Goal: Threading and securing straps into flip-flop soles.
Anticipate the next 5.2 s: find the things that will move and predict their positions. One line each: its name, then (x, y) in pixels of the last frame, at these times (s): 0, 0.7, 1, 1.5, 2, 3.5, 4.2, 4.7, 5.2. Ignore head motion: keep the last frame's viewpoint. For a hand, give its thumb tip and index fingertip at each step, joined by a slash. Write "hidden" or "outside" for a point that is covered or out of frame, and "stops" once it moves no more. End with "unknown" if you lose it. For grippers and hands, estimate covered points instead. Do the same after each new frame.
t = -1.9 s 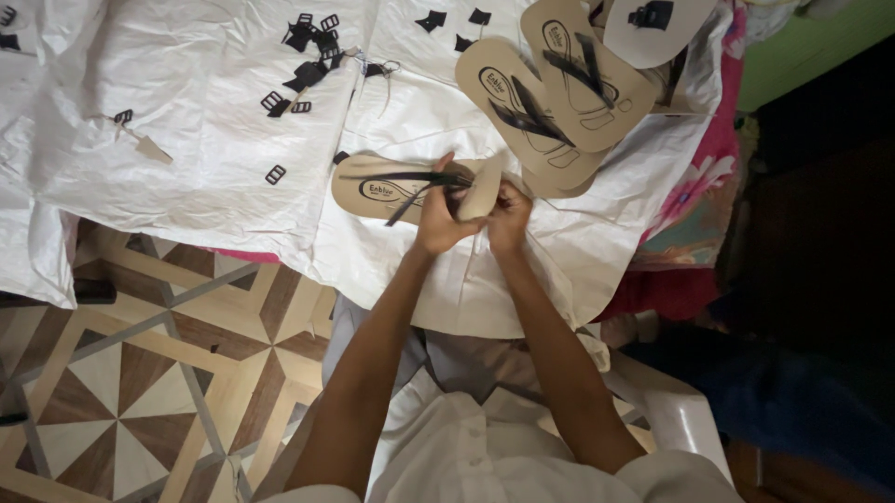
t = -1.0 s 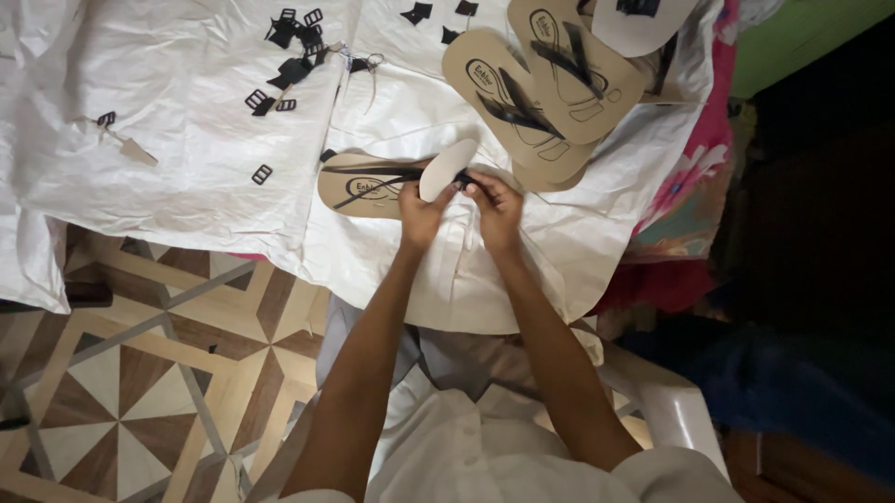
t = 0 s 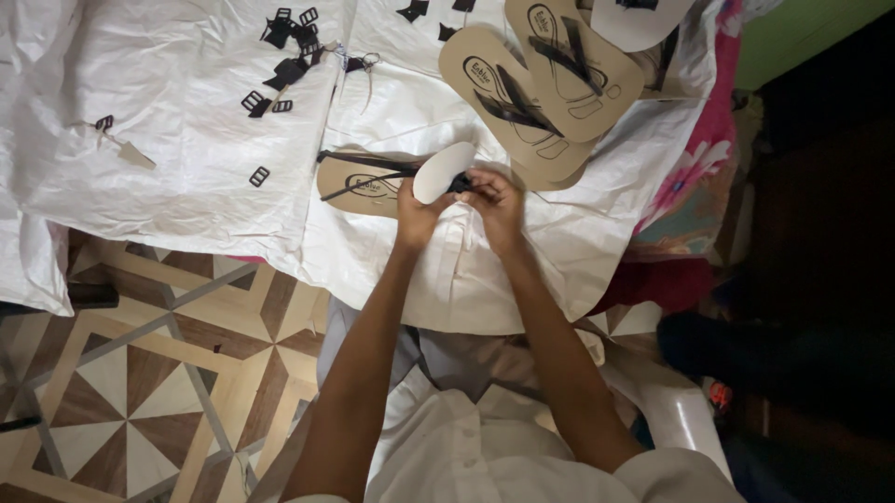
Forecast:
tan flip-flop with black strap: (396, 186) (397, 187) (396, 184) (397, 186) (413, 173) (409, 136) (448, 152) (445, 157) (452, 147)
left hand: (462, 198)/(440, 176) (457, 203)/(436, 174) (450, 190)/(439, 168) (443, 198)/(435, 186) (465, 207)/(458, 176) (378, 135)/(326, 145) (438, 127)/(428, 113) stops
right hand: (457, 194)/(470, 172) (456, 209)/(460, 195) (456, 210)/(458, 202) (464, 209)/(468, 187) (465, 201)/(480, 181) (512, 83)/(511, 62) (466, 125)/(456, 116) (442, 123)/(436, 118) (408, 210)/(410, 200)

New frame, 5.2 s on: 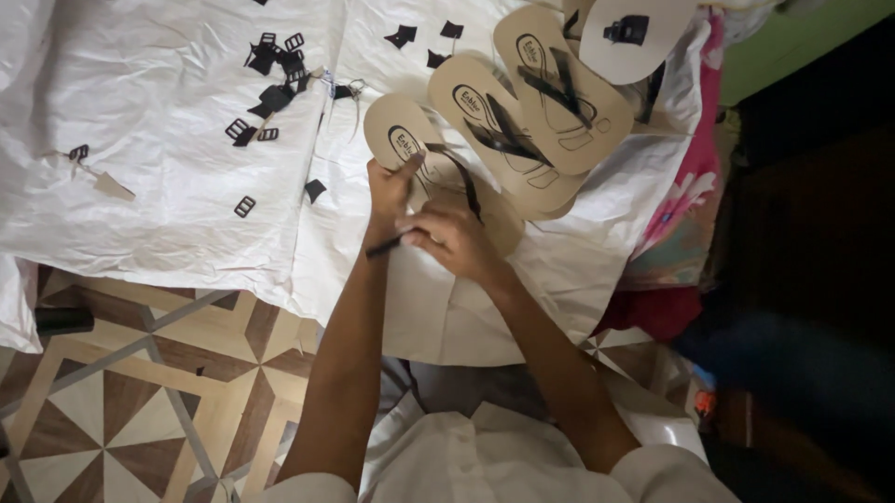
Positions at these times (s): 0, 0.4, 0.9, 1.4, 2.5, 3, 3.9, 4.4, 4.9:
tan flip-flop with black strap: (442, 175) (442, 175) (443, 177) (441, 176) (445, 165) (449, 165) (400, 182) (443, 119) (531, 88)
left hand: (422, 159)/(415, 147) (389, 141)/(403, 145) (385, 142)/(394, 156) (383, 126)/(391, 135) (411, 145)/(414, 151) (410, 147)/(414, 155) (380, 143)/(382, 139) (410, 94)/(419, 94) (490, 93)/(476, 71)
right hand: (402, 239)/(403, 229) (415, 183)/(428, 184) (409, 193)/(418, 193) (415, 197)/(423, 194) (408, 170)/(414, 166) (418, 172)/(444, 144) (448, 149)/(442, 145) (455, 172)/(458, 173) (463, 165)/(460, 151)

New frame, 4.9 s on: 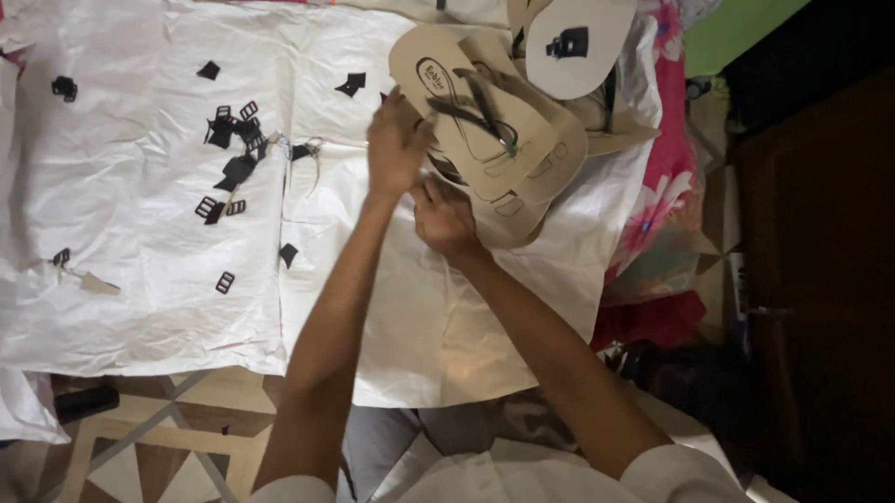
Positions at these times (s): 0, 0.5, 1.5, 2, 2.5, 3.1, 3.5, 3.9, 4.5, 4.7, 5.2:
tan flip-flop with black strap: (470, 112) (454, 146) stops
tan flip-flop with black strap: hidden hidden outside outside (174, 19) (102, 124) (111, 129) (104, 128) (101, 128) (94, 128) (75, 121)
left hand: (433, 120)/(417, 100) (258, 97)/(237, 65) outside outside unknown

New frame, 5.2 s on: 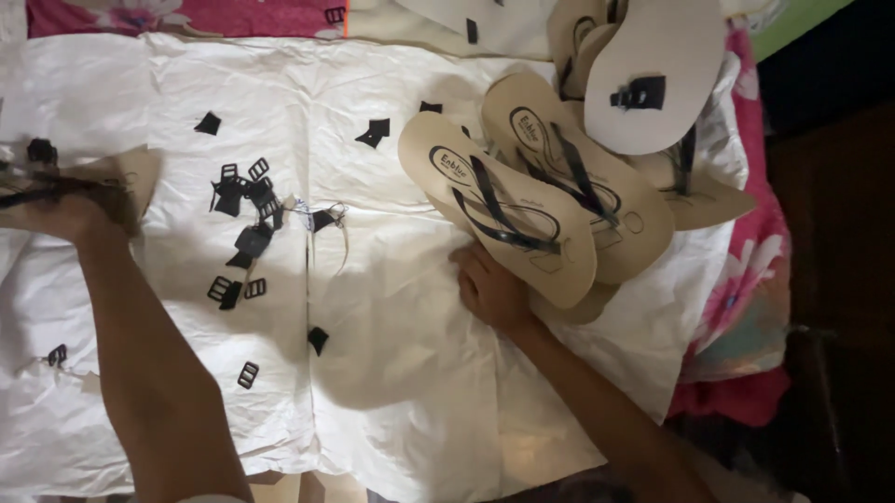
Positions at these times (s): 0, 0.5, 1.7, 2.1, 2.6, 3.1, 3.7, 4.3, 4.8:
tan flip-flop with black strap: (63, 193) (82, 183) (421, 311) (419, 312) (426, 314) (426, 328) (420, 346) (416, 343) (412, 357)
left hand: (25, 199)/(36, 167) (134, 169)/(123, 163) (466, 297)/(450, 290) (458, 290)/(450, 293) (458, 284)/(446, 296) (472, 293)/(459, 303) (444, 296)/(441, 301) (452, 300)/(450, 299) (440, 295)/(439, 293)
right hand: (464, 272)/(454, 259) (461, 278)/(450, 267) (488, 281)/(489, 269) (483, 289)/(482, 266) (487, 292)/(490, 279) (481, 313)/(489, 309) (474, 320)/(476, 317) (476, 323)/(478, 310) (477, 335)/(485, 333)

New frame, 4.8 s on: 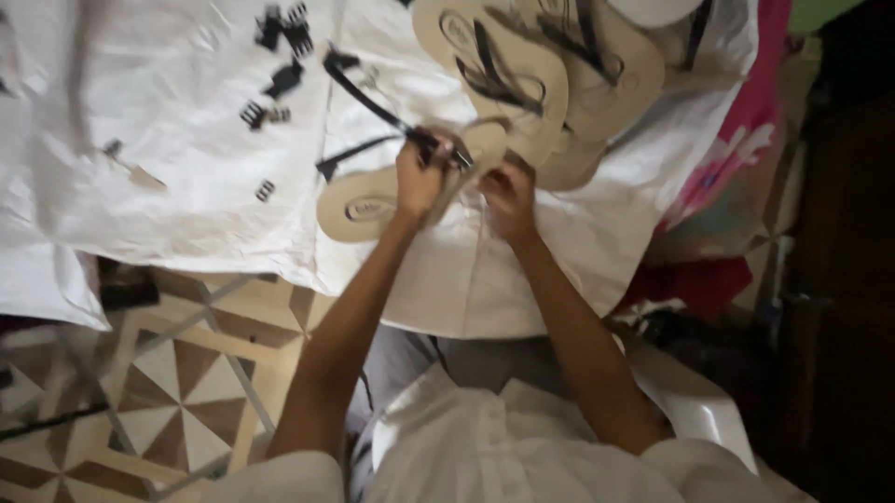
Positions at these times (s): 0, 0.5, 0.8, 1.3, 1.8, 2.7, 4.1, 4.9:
tan flip-flop with black strap: (413, 193) (413, 185) (414, 190) (413, 178) (411, 184) (416, 183) (412, 181) (403, 169)
left hand: (449, 141)/(448, 142) (446, 136)/(444, 129) (451, 148)/(451, 144) (476, 146)/(463, 144) (445, 138)/(429, 137) (471, 162)/(466, 153) (475, 170)/(474, 158) (483, 180)/(472, 168)
right hand: (475, 180)/(483, 182) (472, 174)/(472, 158) (471, 172)/(475, 156) (484, 177)/(488, 157) (468, 180)/(474, 151) (474, 179)/(483, 148) (499, 189)/(505, 171) (486, 156)/(486, 147)

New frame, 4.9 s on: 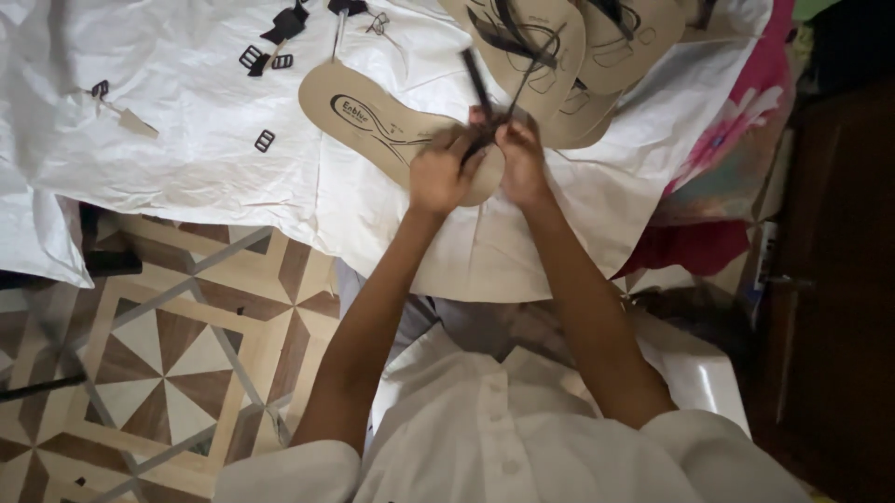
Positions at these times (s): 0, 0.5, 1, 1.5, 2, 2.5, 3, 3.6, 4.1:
tan flip-flop with black strap: (401, 137) (406, 126) (408, 121) (421, 113) (424, 112) (433, 129) stops
left hand: (486, 151)/(475, 139) (462, 140)/(463, 146) (440, 150)/(417, 139) (416, 115)/(387, 78) (412, 111)/(403, 87) (426, 123)/(418, 108) (396, 83)/(387, 89) (375, 86)/(388, 89) (379, 81)/(387, 97)
right hand: (491, 125)/(490, 116) (501, 111)/(497, 115) (526, 95)/(497, 109) (471, 118)/(456, 95) (477, 120)/(468, 95) (451, 114)/(452, 98) (391, 134)/(400, 130) (403, 162)/(409, 159) (391, 155)/(401, 157)

